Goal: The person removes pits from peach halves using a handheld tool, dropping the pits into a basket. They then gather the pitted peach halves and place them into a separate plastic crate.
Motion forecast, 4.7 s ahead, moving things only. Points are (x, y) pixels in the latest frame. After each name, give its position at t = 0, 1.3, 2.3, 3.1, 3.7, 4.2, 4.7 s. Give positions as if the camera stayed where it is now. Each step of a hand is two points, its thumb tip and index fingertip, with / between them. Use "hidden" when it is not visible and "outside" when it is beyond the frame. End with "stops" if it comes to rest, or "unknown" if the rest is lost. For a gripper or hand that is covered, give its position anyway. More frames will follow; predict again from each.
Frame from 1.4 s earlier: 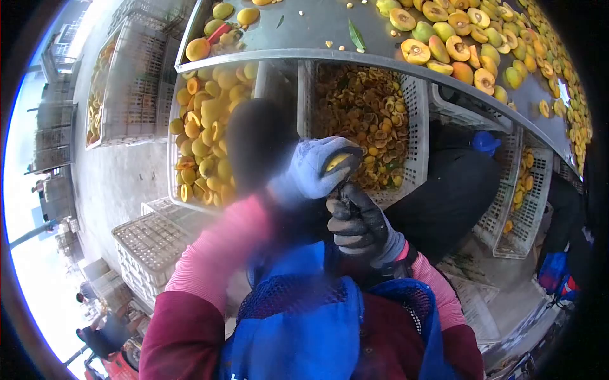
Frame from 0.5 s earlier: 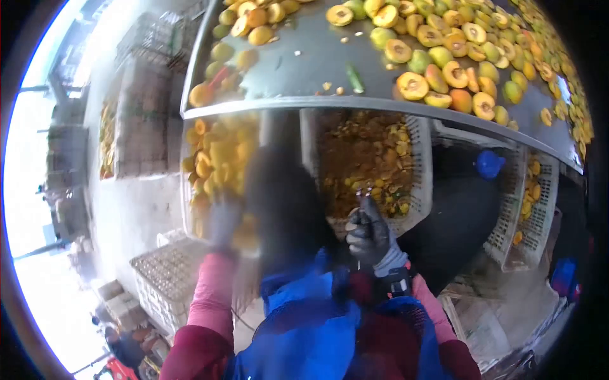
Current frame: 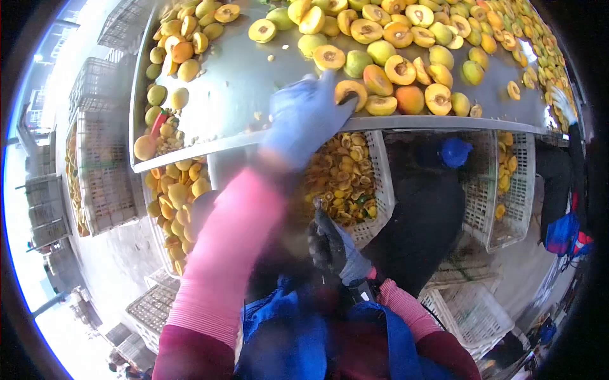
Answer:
metal pitting tool: (318, 208) (315, 251) (307, 247) (292, 220) (310, 209) (304, 204) (311, 200)
orange-yellow peach half: (350, 94) (316, 228) hidden hidden hidden hidden hidden
left hand: (342, 107)/(327, 85) (309, 234)/(310, 216) (152, 244)/(153, 239) (182, 196)/(161, 185) (184, 174)/(178, 165) (199, 168)/(192, 159) (205, 178)/(200, 178)
right hand: (325, 222)/(313, 229) (311, 261)/(304, 255) (320, 243)/(302, 263) (301, 219)/(290, 235) (306, 227)/(310, 227) (310, 209)/(309, 222) (308, 213)/(311, 224)

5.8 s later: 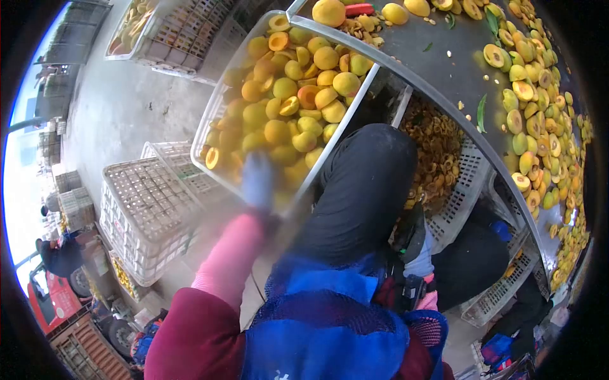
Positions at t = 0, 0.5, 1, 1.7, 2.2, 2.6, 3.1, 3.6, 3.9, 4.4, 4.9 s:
metal pitting tool: (419, 201) (427, 192) (436, 208) (420, 187) (422, 195) (421, 195) (416, 186) (421, 186) (424, 186) (430, 186) hidden
left hand: (272, 155)/(266, 157) (286, 152)/(269, 142) (242, 174)/(224, 158) (250, 146)/(239, 137) (259, 183)/(257, 159) (270, 198)/(264, 175) (281, 169)/(258, 153) (280, 141)/(267, 121) (290, 122)/(273, 104) (325, 106)/(307, 86) (287, 90)/(267, 74)
right hand: (420, 210)/(408, 217) (430, 200)/(415, 206) (439, 207)/(425, 213) (419, 194)/(408, 200) (422, 202)/(410, 211) (421, 202)/(405, 206) (412, 205)/(404, 199) (398, 230)/(418, 204) (411, 207)/(403, 196) (427, 195)/(412, 200) (421, 202)/(406, 198)

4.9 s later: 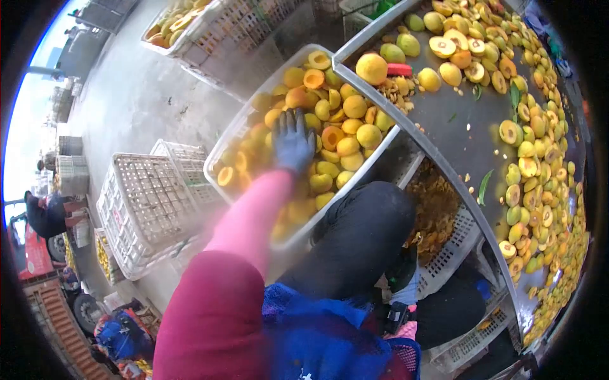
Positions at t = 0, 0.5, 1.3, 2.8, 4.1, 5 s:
left hand: (313, 131)/(298, 111) (325, 72)/(311, 57) (240, 113)/(245, 117) (277, 130)/(267, 108) (306, 110)/(294, 92) (275, 176)/(270, 155)
right hand: (412, 258)/(400, 252) (399, 268)/(395, 257) (386, 268)/(393, 251) (390, 261)/(391, 250) (390, 264)/(390, 262) (392, 261)/(388, 253)

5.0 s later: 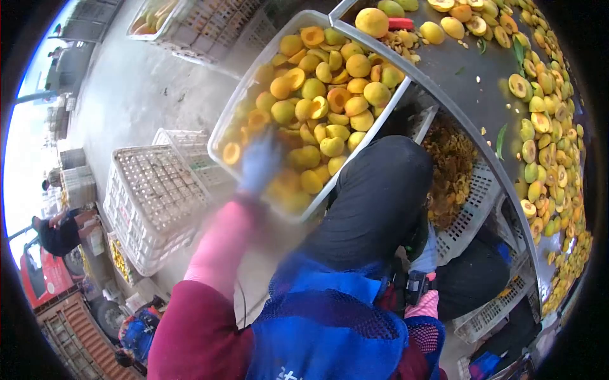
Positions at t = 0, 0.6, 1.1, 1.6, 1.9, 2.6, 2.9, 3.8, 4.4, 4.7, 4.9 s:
left hand: (283, 143)/(274, 122) (294, 114)/(272, 90) (384, 108)/(387, 85) (277, 158)/(272, 145) (299, 135)/(287, 113) (272, 165)/(258, 148) (300, 172)/(292, 146) (337, 113)/(321, 90) (374, 122)/(367, 94) (385, 88)/(380, 65) (388, 92)/(385, 68)
right hand: (414, 225)/(409, 216) (416, 214)/(414, 204) (424, 229)/(423, 218) (417, 221)/(420, 213) (421, 220)/(416, 211) (403, 235)/(416, 212) (404, 236)/(414, 216) (424, 217)/(413, 210) (425, 225)/(420, 216) (425, 224)/(416, 217) (414, 226)/(410, 221)

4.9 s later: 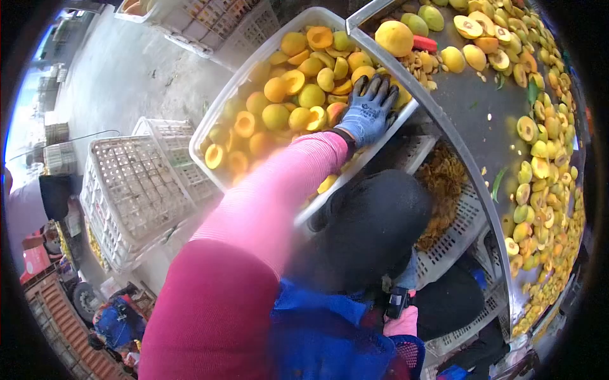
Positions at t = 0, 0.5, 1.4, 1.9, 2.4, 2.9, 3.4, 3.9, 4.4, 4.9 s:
metal pitting tool: hidden hidden hidden hidden hidden hidden hidden (424, 228) (423, 230) (427, 243)
left hand: (393, 115)/(395, 88) (395, 94)/(386, 68) (326, 45)/(316, 26) (321, 26)/(321, 18) (345, 49)/(342, 29) (339, 44)/(334, 31) (362, 71)/(349, 41) (369, 78)/(358, 47) (331, 176)/(321, 145) (312, 189)/(304, 161)
right hand: (397, 251)/(393, 243) (401, 251)/(405, 237) (407, 247)/(404, 235) (407, 249)/(403, 238) (399, 245)/(388, 248) (409, 248)/(398, 246) (401, 250)/(401, 242) (420, 240)/(410, 236) (420, 240)/(407, 238) (419, 250)/(412, 245)

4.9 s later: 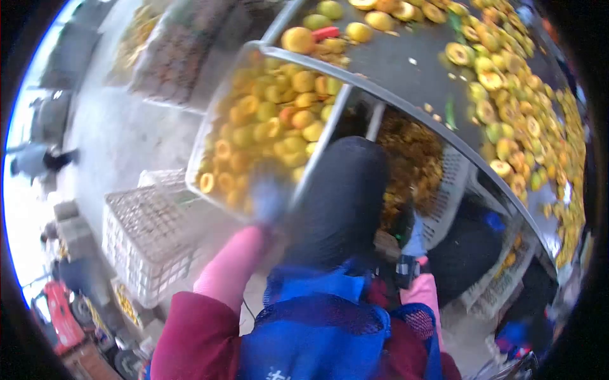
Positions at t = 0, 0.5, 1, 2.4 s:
metal pitting tool: (412, 198) (491, 123) (454, 105) hidden
left hand: (287, 181)/(271, 160) (287, 176)/(274, 154) (289, 178)/(272, 156) (208, 365)/(210, 355)
right hand: (407, 207)/(399, 205) (484, 135)/(490, 127) (460, 120)/(465, 110) (478, 333)/(478, 324)

